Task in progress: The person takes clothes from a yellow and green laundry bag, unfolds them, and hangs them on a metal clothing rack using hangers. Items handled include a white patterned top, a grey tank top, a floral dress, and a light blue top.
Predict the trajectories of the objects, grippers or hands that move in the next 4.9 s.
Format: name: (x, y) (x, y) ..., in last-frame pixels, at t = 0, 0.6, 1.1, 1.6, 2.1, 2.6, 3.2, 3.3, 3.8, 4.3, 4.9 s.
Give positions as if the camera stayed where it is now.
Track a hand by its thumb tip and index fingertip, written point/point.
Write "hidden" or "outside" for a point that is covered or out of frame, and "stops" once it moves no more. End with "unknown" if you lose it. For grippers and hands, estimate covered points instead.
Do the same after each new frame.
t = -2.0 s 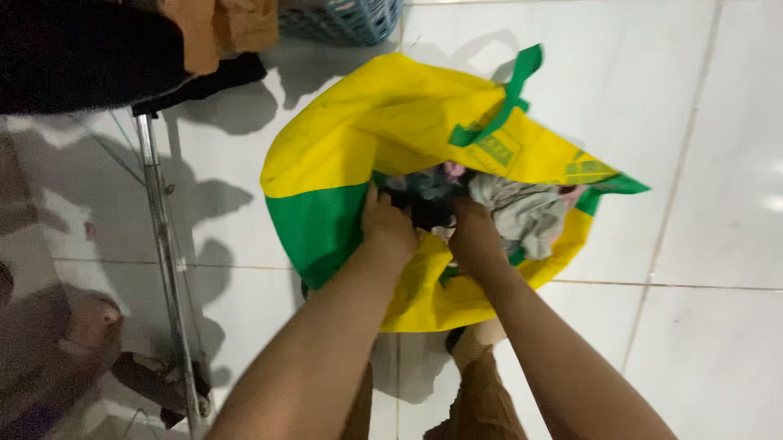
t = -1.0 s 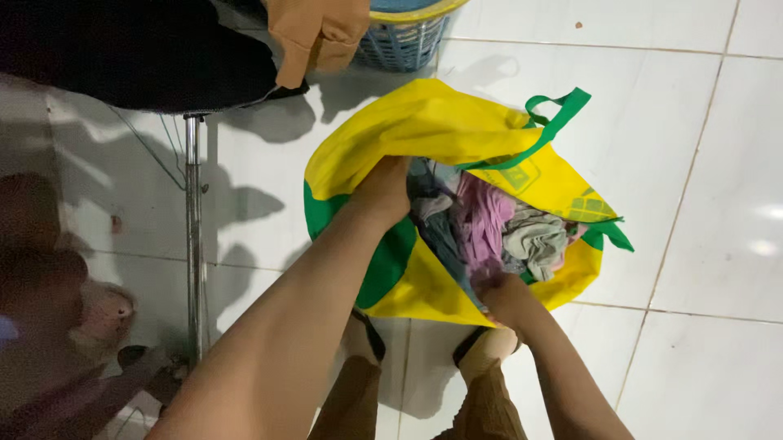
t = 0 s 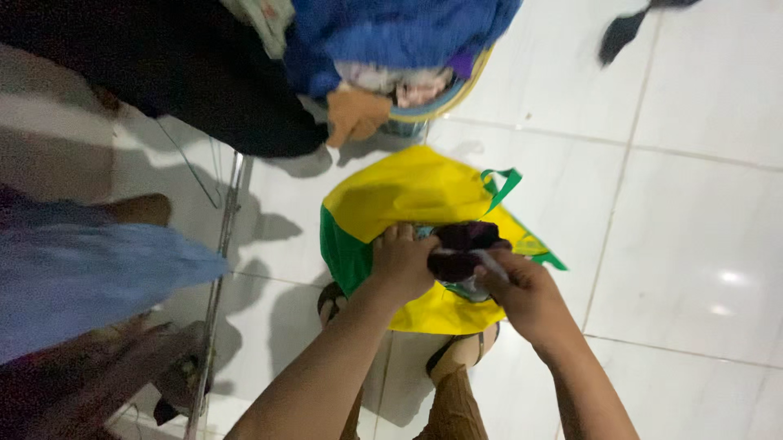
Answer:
black floral garment with grey inside: (480, 266) (513, 278) hidden hidden hidden hidden hidden hidden hidden hidden hidden
yellow and green laundry bag: (422, 232) (420, 269) stops

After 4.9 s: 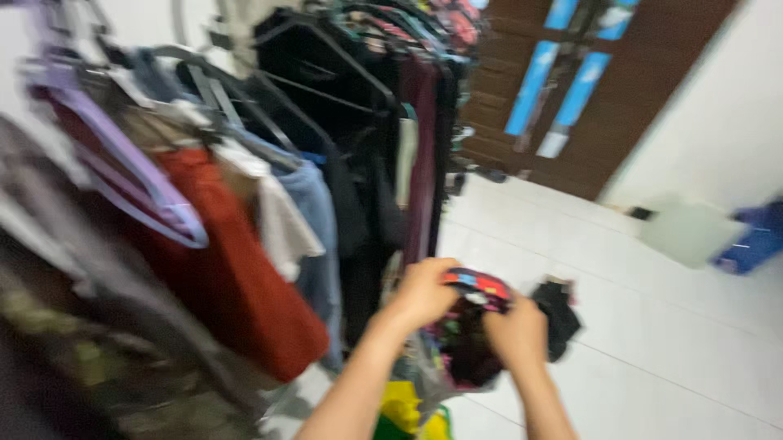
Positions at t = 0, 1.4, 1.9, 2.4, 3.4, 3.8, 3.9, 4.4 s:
black floral garment with grey inside: (465, 332) (460, 355) (468, 357) (474, 370) (461, 365) (467, 372) (464, 365) (466, 364)
left hand: (451, 290)/(462, 273) (460, 314)/(465, 293) (451, 321)/(456, 304) (454, 320)/(459, 303) (454, 316)/(459, 310) (450, 355)/(442, 332) (440, 338)/(436, 321) (448, 326)/(442, 309)
right hand: (494, 312)/(499, 292) (481, 327)/(489, 314) (489, 333)/(493, 315) (499, 357)/(495, 346) (487, 355)/(490, 343) (502, 347)/(497, 335) (506, 343)/(498, 328) (495, 342)/(488, 336)

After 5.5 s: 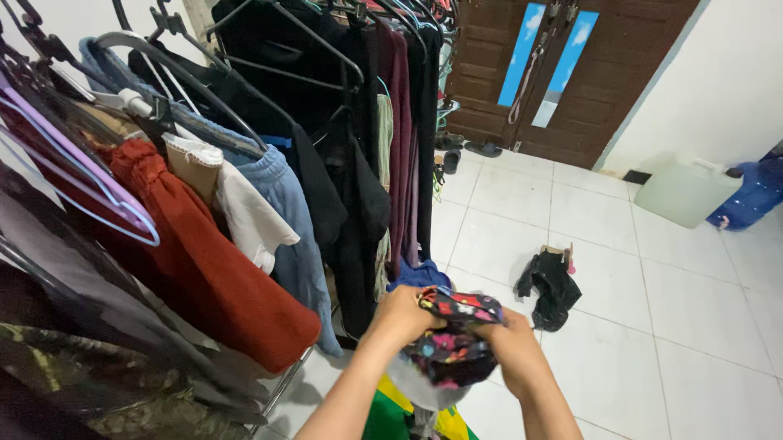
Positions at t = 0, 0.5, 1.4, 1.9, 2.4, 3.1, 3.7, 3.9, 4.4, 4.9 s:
black floral garment with grey inside: (448, 345) (454, 337) (450, 336) (457, 340) (465, 350) (446, 326) (473, 352) (446, 355) (469, 333) (450, 347)
left hand: (440, 322)/(435, 303) (448, 316)/(442, 291) (423, 306)/(421, 292) (452, 322)/(446, 294) (448, 316)/(463, 306) (435, 339)/(440, 302) (381, 281)/(388, 291) (438, 257)/(439, 269) (418, 308)/(406, 299) (440, 319)/(448, 295)
right hand: (473, 327)/(465, 312) (490, 324)/(485, 305) (469, 315)/(462, 304) (480, 322)/(474, 310) (490, 305)/(474, 305) (528, 284)/(524, 286) (771, 279)/(772, 272) (520, 330)/(551, 270) (518, 290)/(517, 288) (481, 334)/(472, 308)

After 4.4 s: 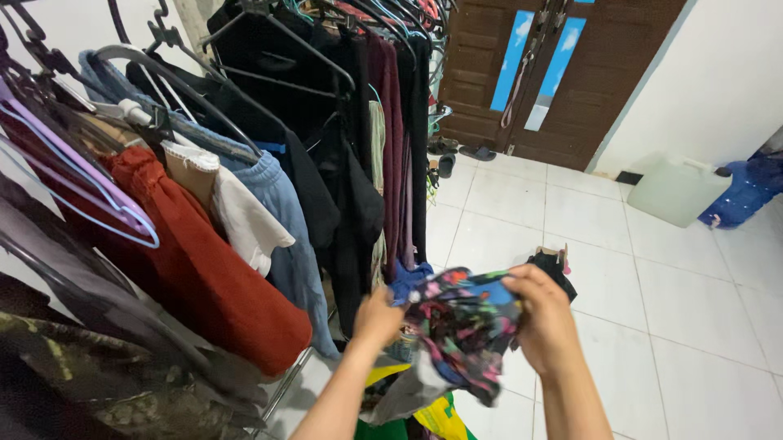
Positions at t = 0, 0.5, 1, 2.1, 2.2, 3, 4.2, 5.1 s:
black floral garment with grey inside: (459, 332) (440, 346) (446, 362) (439, 355) (443, 357) (439, 348) (445, 351) (435, 342)
left hand: (410, 310)/(399, 301) (430, 319)/(439, 296) (423, 325)/(421, 311) (436, 304)/(440, 299) (440, 319)/(442, 302) (427, 299)/(427, 285) (443, 315)/(443, 294) (412, 317)/(413, 306)
right hand: (504, 288)/(503, 286) (470, 333)/(461, 308) (473, 331)/(466, 324) (458, 335)/(464, 332) (465, 332)/(472, 326) (457, 324)/(458, 315) (464, 323)/(478, 316) (456, 319)/(449, 313)

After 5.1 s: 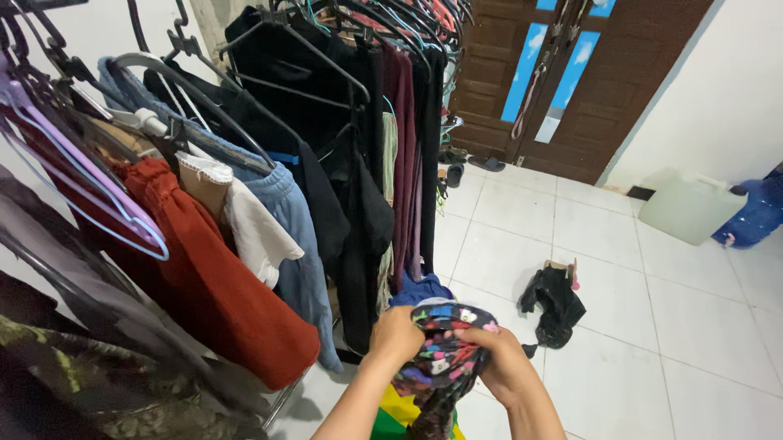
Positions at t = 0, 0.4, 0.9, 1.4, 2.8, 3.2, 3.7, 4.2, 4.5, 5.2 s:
black floral garment with grey inside: (444, 357) (426, 353) (417, 320) (417, 321) outside outside outside outside outside outside
black plastic hanger: hidden hidden hidden hidden outside outside outside (280, 192) (401, 239) outside
left hand: (421, 330)/(423, 319) (428, 292)/(441, 300) (334, 281)/(323, 278) (387, 264)/(393, 274) outside unknown
right hand: (467, 334)/(460, 328) (471, 319)/(474, 313) (715, 314)/(732, 307) (563, 304)/(566, 294) (92, 351)/(136, 337) (56, 149)/(53, 139) (47, 87)/(77, 89) (433, 245)/(422, 219) (532, 326)/(514, 297) outside

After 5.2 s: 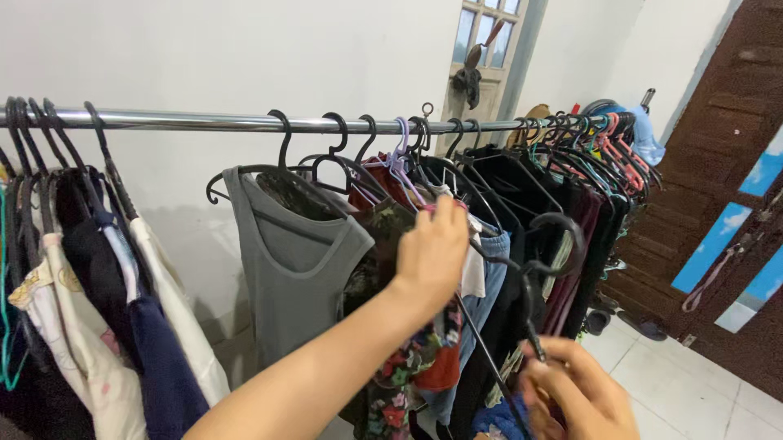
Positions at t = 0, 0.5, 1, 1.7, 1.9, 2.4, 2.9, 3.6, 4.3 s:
black floral garment with grey inside: (410, 361) (420, 260) (426, 298) (513, 282) (506, 291) (468, 269) (438, 287) (467, 266) (291, 288)
black plastic hanger: (514, 293) (518, 192) (480, 206) (610, 129) (597, 156) (601, 172) (541, 233) (588, 146) (258, 157)
bunch of clothes on hangers: (104, 318) (104, 318) (104, 318) (104, 318) (104, 318) (104, 318) (104, 318) (104, 318) (81, 289)
left hand: (446, 241)/(451, 217) (429, 345)/(417, 317) (408, 264)/(404, 260) (407, 210)/(431, 210) (452, 264)/(471, 256) (466, 176)/(475, 174) (386, 115)/(387, 123) (352, 146)/(353, 158) (102, 151)/(97, 83)
right hand: (542, 365)/(533, 355) (524, 226)/(505, 228) (489, 223)/(481, 234) (649, 164)/(629, 169) (623, 190)/(604, 191) (603, 184)/(589, 158) (554, 229)/(530, 251) (608, 146)/(581, 168) (284, 161)/(266, 178)

